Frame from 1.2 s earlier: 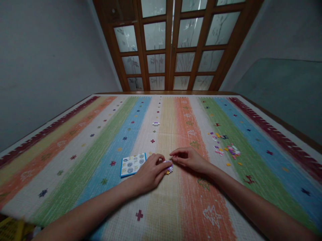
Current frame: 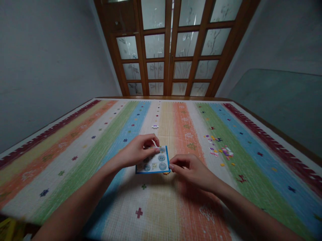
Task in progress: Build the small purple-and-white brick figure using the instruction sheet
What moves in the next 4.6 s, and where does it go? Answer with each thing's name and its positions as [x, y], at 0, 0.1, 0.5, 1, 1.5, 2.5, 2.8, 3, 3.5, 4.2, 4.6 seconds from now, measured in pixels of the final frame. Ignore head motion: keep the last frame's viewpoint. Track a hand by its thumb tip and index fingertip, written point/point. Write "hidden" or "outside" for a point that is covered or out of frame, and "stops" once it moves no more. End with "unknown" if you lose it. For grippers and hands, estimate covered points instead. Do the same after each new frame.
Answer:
blue-bordered instruction sheet: [152, 161] [153, 161] [153, 161] [153, 160] [136, 168] [148, 161] [150, 160] [151, 159] [151, 159] [151, 159] [142, 161]
left hand: [160, 150]/[158, 149] [161, 150]/[159, 150] [163, 148]/[161, 150] [162, 147]/[160, 149] [144, 158]/[143, 161] [156, 149]/[155, 152] [159, 148]/[157, 151] [160, 147]/[158, 151] [161, 146]/[160, 149] [161, 146]/[159, 149] [152, 151]/[151, 154]
right hand: [168, 166]/[166, 172] [169, 167]/[168, 174] [170, 169]/[169, 174] [173, 163]/[171, 169] [187, 157]/[185, 159] [186, 157]/[185, 159] [186, 156]/[184, 156] [185, 156]/[184, 157] [185, 158]/[185, 161] [185, 157]/[187, 163] [182, 158]/[181, 164]

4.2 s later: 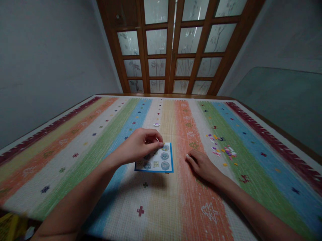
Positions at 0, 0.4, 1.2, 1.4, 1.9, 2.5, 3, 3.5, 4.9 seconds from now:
blue-bordered instruction sheet: [154, 158] [144, 160] [135, 167] stops
tiny white brick: [187, 156] [183, 157] [178, 161] [179, 161] [168, 160] [167, 160] hidden hidden hidden
left hand: [164, 144]/[162, 148] [154, 150]/[153, 153] [160, 162]/[158, 164] [165, 168]/[162, 161] [170, 171]/[167, 164] [170, 171]/[166, 164] [171, 172]/[167, 165] [171, 171]/[168, 165] [188, 162]/[182, 146]
right hand: [187, 156]/[189, 162] [184, 157]/[183, 163] [179, 161]/[179, 162] [180, 160]/[178, 163] [170, 160]/[167, 163] [169, 162]/[167, 163] [169, 164]/[168, 164] [170, 163]/[168, 163] [194, 151]/[188, 149]

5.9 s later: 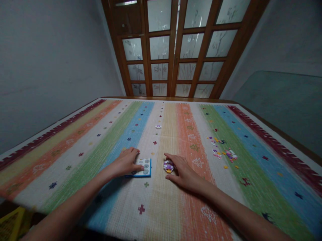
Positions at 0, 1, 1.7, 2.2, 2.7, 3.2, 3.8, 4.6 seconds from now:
blue-bordered instruction sheet: [139, 167] [171, 143] [176, 139] [177, 139] [175, 145] [175, 141] [173, 165] [189, 179]
left hand: [143, 167]/[140, 156] [167, 136]/[164, 132] [168, 152]/[172, 128] [167, 150]/[172, 131] [159, 134]/[158, 143] [158, 144]/[160, 147] [171, 146]/[164, 156] [169, 147]/[164, 162]
right hand: [168, 177]/[163, 157] [184, 150]/[183, 160] [188, 147]/[187, 155] [188, 147]/[192, 157] [193, 144]/[193, 152] [189, 143]/[183, 146] [185, 147]/[183, 154] [195, 149]/[205, 165]

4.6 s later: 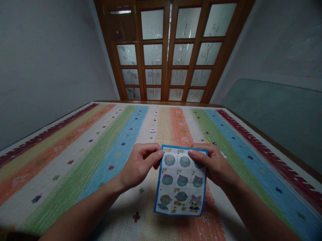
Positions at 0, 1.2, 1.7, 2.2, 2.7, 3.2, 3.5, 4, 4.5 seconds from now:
blue-bordered instruction sheet: [182, 181] [186, 173] [179, 162] [177, 162] [177, 162] [172, 149] stops
left hand: [163, 151]/[159, 166] [172, 148]/[165, 158] [169, 144]/[161, 153] [168, 143]/[160, 152] [168, 144]/[160, 153] [164, 132]/[156, 140] [161, 131]/[154, 138] [159, 130]/[152, 136] [161, 129]/[155, 139]
right hand: [187, 152]/[197, 167] [192, 145]/[197, 160] [218, 137]/[219, 149] [218, 153]/[216, 153] [220, 153]/[218, 153] [230, 149]/[228, 150] [217, 148]/[214, 148] [202, 144]/[202, 147] [172, 170]/[164, 165]

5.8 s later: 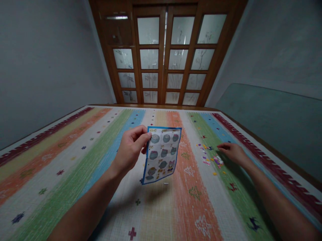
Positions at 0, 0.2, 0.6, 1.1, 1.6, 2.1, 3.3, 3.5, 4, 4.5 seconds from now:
right hand: [219, 148]/[218, 150] [218, 153]/[217, 155] [220, 159]/[216, 158] [224, 164]/[223, 163] [218, 160]/[217, 163] unknown

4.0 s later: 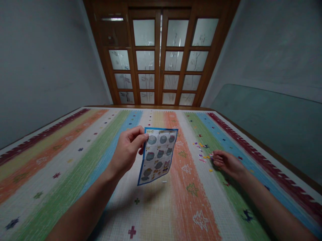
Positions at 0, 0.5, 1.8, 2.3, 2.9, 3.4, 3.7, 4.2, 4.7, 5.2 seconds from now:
handful of small white bricks: [213, 155] hidden [201, 155] [201, 153] [192, 162] [183, 173] [175, 181] [176, 181] [186, 188] [186, 188]
right hand: [211, 152]/[217, 157] [205, 159]/[206, 161] [201, 157]/[199, 160] [200, 155]/[199, 158] [183, 184]/[179, 187] [179, 184]/[175, 185] [182, 188]/[174, 184] [180, 187]/[173, 184] [222, 147]/[220, 149] [215, 155]/[211, 154]

